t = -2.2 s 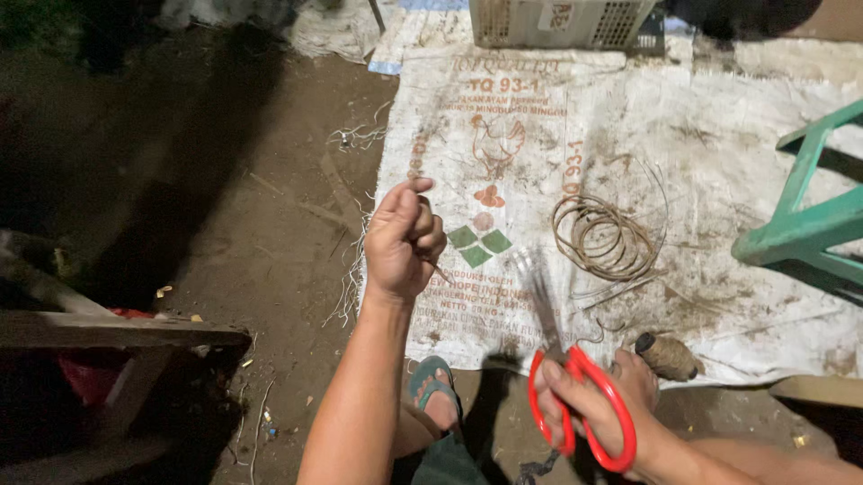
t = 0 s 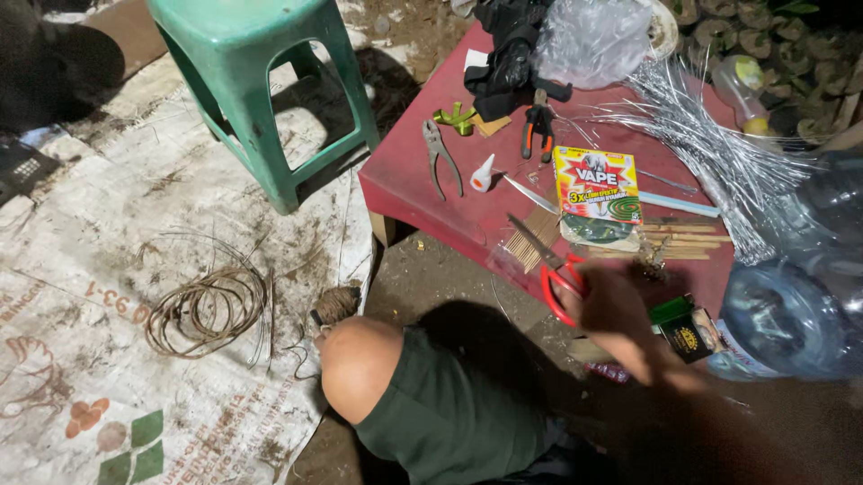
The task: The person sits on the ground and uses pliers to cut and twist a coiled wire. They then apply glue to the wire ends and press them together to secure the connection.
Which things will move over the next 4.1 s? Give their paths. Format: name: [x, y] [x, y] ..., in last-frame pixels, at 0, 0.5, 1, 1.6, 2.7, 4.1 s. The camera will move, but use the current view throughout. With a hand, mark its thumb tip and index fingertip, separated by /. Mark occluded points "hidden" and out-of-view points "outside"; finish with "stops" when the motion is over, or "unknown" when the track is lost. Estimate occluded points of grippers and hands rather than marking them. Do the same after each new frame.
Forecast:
red-handled scissors: [553, 267] [562, 260] [609, 173] hidden hidden hidden
right hand: [559, 285]/[571, 288] [562, 281]/[573, 277] [616, 188]/[635, 168] [394, 301]/[386, 304] [165, 318]/[158, 325] [147, 281]/[146, 305]

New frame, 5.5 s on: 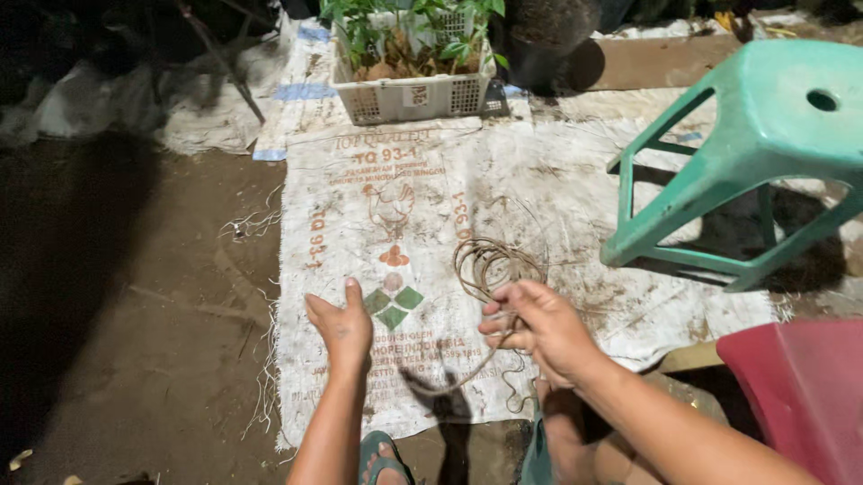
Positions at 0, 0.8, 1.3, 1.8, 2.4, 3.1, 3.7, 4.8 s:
grey metal pliers: outside outside [731, 390] [568, 388] [514, 398] [453, 410] [449, 410] [479, 431]
length of twine-wrapped wire: [465, 377] [437, 381] [472, 376] [429, 398] [418, 414] [400, 477] outside [425, 456]
left hand: [353, 280]/[318, 285] [380, 292]/[383, 297] [433, 295]/[434, 293] [403, 301]/[407, 301] [408, 310]/[408, 307] [409, 379]/[410, 374] [408, 394]/[410, 379] [439, 430]/[447, 377]
right hand: [518, 289]/[500, 299] [738, 353]/[740, 345] [682, 327]/[686, 329] [562, 378]/[549, 366] [573, 406]/[562, 382] [478, 466]/[447, 416] [464, 460]/[457, 447] outside/[488, 478]

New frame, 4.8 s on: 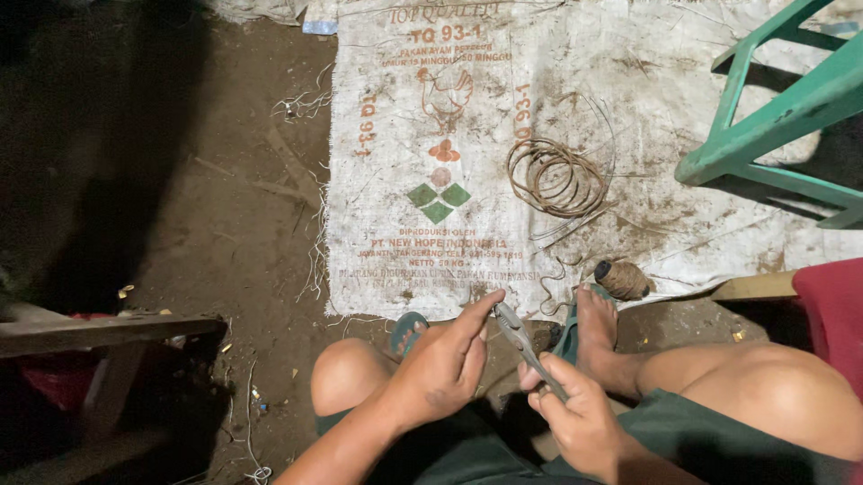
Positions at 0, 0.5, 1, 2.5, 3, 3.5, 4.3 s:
length of twine-wrapped wire: [465, 364] [454, 355] [449, 376] [487, 303] [501, 261] [500, 298] [507, 320]
left hand: [482, 342]/[496, 290] [475, 346]/[485, 288] [438, 312]/[441, 266] [458, 252]/[470, 223] [441, 188]/[454, 170] [459, 225]/[472, 212] [478, 229]/[491, 219]
right hand: [537, 398]/[528, 391] [532, 399]/[525, 396] [547, 390]/[520, 372] unknown

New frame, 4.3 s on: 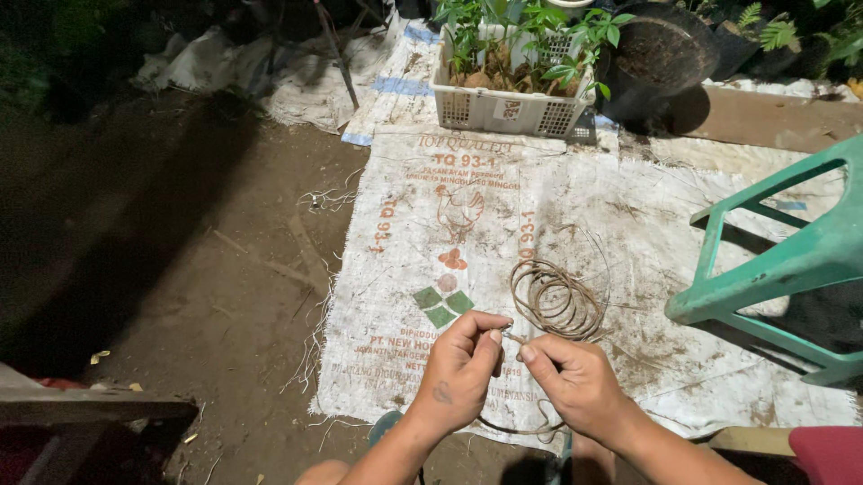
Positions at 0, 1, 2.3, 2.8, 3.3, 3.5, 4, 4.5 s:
length of twine-wrapped wire: [519, 431] [504, 435] [523, 421] [521, 432] [522, 458] [524, 461] [556, 390] [549, 364]
left hand: [496, 337]/[508, 328] [488, 344]/[492, 337] [496, 361]/[510, 358] [500, 363]/[516, 350] [492, 349]/[510, 342] [489, 353]/[508, 347] [475, 323]/[494, 312] [474, 310]/[490, 297]
right hand: [526, 353]/[524, 362] [530, 358]/[522, 364] [573, 355]/[571, 368] [562, 362]/[549, 358] [560, 360]/[545, 356] [562, 356]/[548, 357] [600, 329]/[583, 332] [593, 326]/[580, 309]

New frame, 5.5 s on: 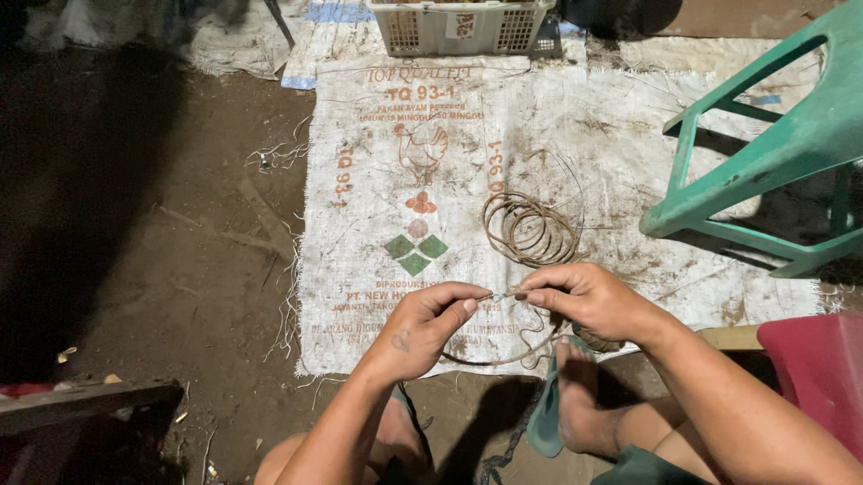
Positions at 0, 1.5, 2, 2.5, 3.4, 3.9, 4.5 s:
grey metal pliers: hidden hidden hidden [518, 334] [529, 352] stops
length of twine-wrapped wire: [496, 360] [445, 272] [401, 274] [399, 277] [414, 297] [420, 298] [423, 303]
left hand: [473, 304]/[485, 298] [495, 330]/[497, 280] [469, 316]/[465, 263] [454, 322]/[458, 272] [470, 360]/[479, 301] [471, 365]/[484, 303] [470, 369]/[490, 312]

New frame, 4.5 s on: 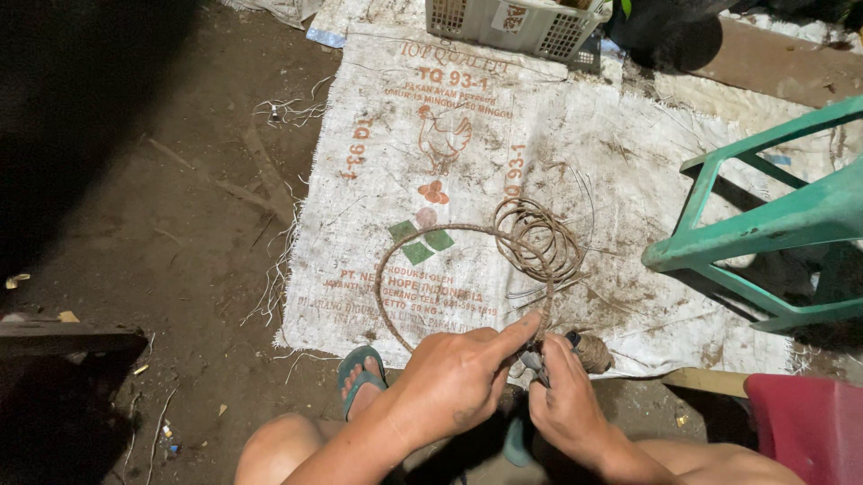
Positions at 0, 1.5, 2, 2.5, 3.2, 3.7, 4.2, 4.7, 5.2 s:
grey metal pliers: [535, 364] [540, 355] [536, 358] [537, 358] [538, 358] [541, 361] [536, 362] [536, 361] [513, 341]
length of twine-wrapped wire: [462, 294] [477, 299] [465, 284] [463, 282] [462, 285] [465, 285] [452, 287] [455, 295] [483, 270]
left hand: [500, 370]/[534, 316] [498, 381]/[539, 312] [503, 366]/[529, 315] [505, 364]/[527, 312] [507, 362]/[525, 312] [512, 367]/[531, 316] [503, 359]/[523, 307] [509, 361]/[527, 311] [470, 311]/[499, 272]
right hand: [543, 379]/[541, 336] [536, 374]/[525, 332] [539, 376]/[527, 346] [539, 372]/[531, 356] [539, 374]/[529, 354] [541, 369]/[532, 362] [542, 377]/[532, 339] [543, 374]/[532, 339] [522, 367]/[503, 336]

